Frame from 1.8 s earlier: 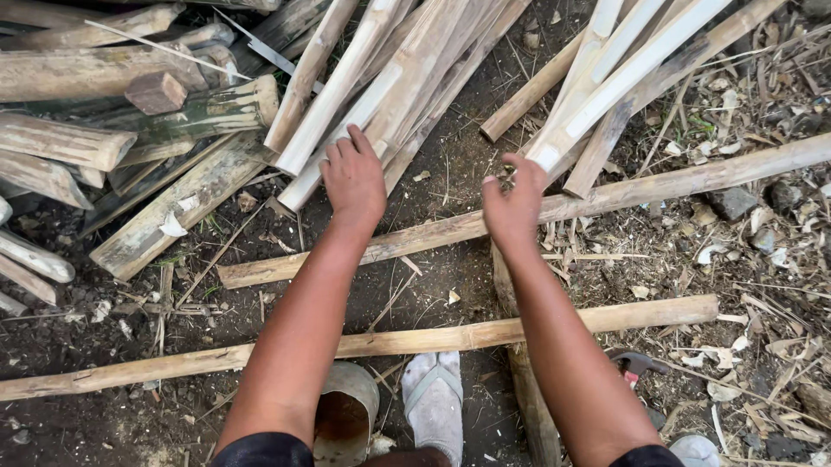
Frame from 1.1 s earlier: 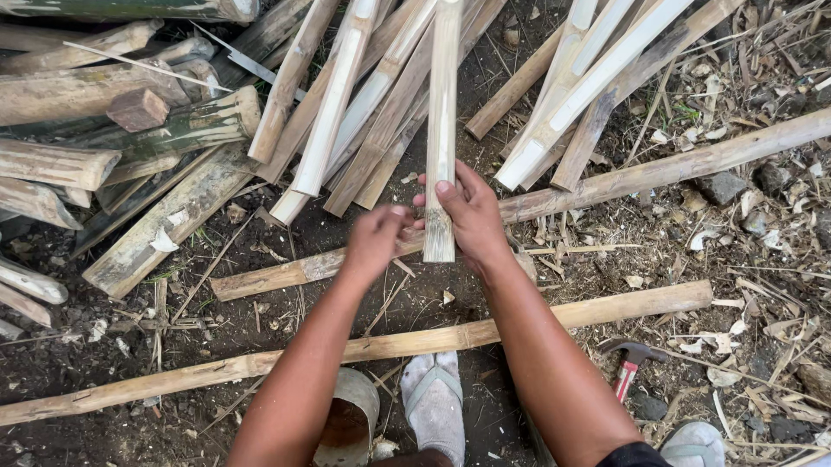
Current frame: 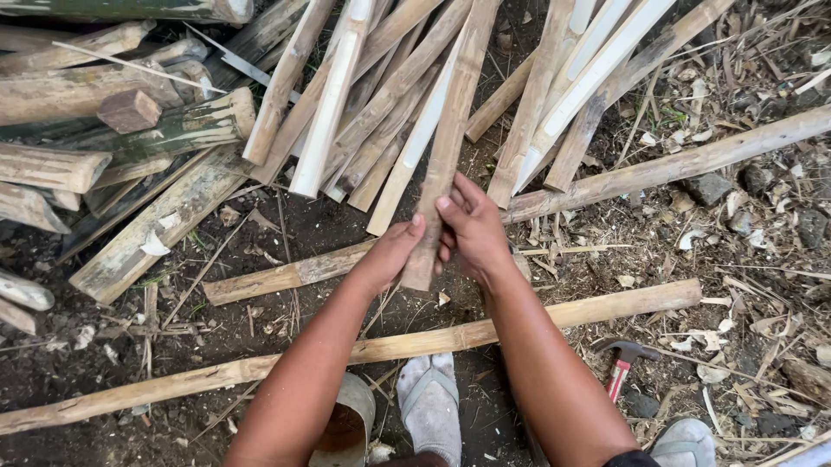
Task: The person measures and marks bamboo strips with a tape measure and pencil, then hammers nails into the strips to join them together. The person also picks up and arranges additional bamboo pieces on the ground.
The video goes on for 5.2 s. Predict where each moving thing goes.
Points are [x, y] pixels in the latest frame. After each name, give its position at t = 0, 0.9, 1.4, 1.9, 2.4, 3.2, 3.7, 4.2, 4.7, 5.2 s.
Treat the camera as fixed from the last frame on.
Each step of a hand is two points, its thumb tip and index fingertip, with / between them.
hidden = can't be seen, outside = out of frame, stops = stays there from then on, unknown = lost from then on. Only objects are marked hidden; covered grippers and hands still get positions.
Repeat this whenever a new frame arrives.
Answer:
brown bamboo strip: [452, 130] [561, 105] stops
slender tan bamboo strip: [425, 123] [451, 122] [500, 98] [480, 148] [528, 152] [608, 244] [616, 241] stops
white-faced bamboo strip: [334, 93] [334, 93] [334, 93] [334, 93] [334, 93] [334, 93] [337, 97] [391, 133] [473, 150] [576, 165]
left hand: [421, 214]/[440, 238] [431, 188]/[452, 186] [470, 220]/[489, 226] [472, 192]/[485, 180] [443, 214]/[462, 200] [399, 185]/[406, 169] [347, 172]/[317, 139] [378, 185]/[405, 179] [437, 248]/[456, 246] [309, 152]/[294, 127]
right hand: [442, 196]/[437, 171] [470, 177]/[459, 171] [519, 175]/[501, 152] [473, 265]/[461, 237] [412, 284]/[403, 278] [456, 269]/[457, 268] [500, 275]/[496, 270] [468, 322]/[473, 300] [464, 202]/[460, 184] [509, 257]/[515, 239]

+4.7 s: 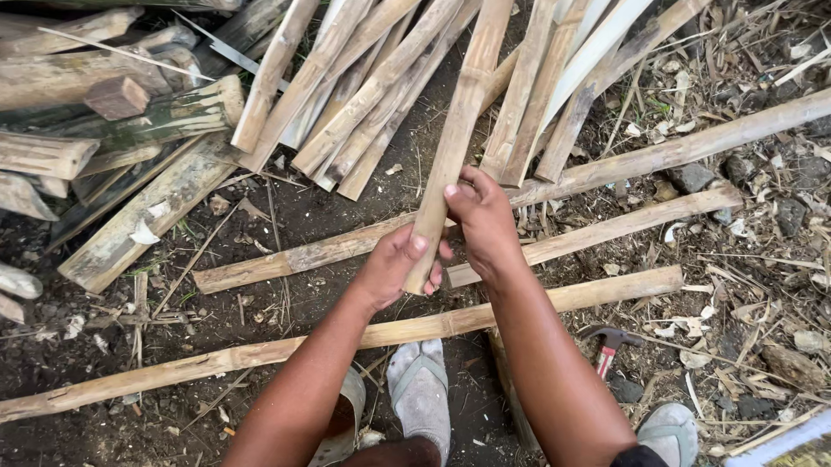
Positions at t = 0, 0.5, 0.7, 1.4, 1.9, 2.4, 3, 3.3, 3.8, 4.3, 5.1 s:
white-faced bamboo strip: [458, 136] [560, 154] [600, 196] stops
broad tan bamboo strip: [377, 84] [377, 84] [377, 84] [377, 84] [362, 43] [463, 139] [475, 159] [475, 168] [515, 239] [655, 263] [605, 238]
narrow bamboo strip: hidden hidden hidden hidden hidden [372, 96] [372, 96] [372, 96] [372, 96] [372, 96] [432, 93]
left hand: [424, 234]/[443, 233] [298, 141]/[283, 116] [277, 129]/[270, 103] [338, 127]/[302, 86] [343, 107]/[311, 83] [462, 209]/[464, 199] [465, 243]/[464, 224] [470, 224]/[471, 205] [479, 282]/[495, 255] [426, 231]/[428, 219] [417, 180]/[408, 179]
right hand: [450, 188]/[447, 172] [496, 245]/[502, 228] [514, 261]/[529, 248] [443, 250]/[446, 233] [429, 243]/[430, 230] [483, 212]/[463, 201] [458, 289]/[466, 248] [542, 297]/[487, 269] [465, 347]/[464, 311] [511, 271]/[533, 271] [441, 210]/[441, 195]

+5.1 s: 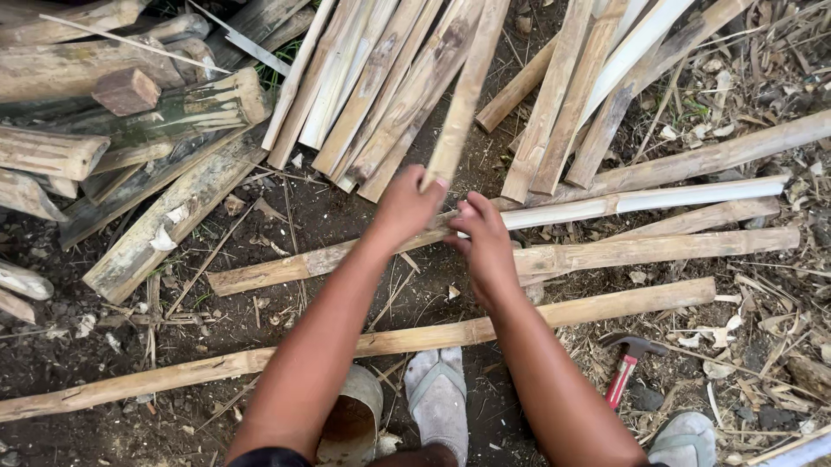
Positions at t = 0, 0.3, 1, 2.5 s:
narrow bamboo strip: [465, 93] [497, 110] [516, 108] [565, 99]
pale split bamboo strip: [415, 91] [415, 91] [415, 91] [476, 108]
left hand: [443, 184]/[432, 181] [460, 186]/[473, 186] [495, 185]/[508, 178] [445, 179]/[454, 177]
right hand: [468, 217]/[467, 200] [477, 205]/[478, 180] [481, 217]/[513, 168] [479, 191]/[469, 191]

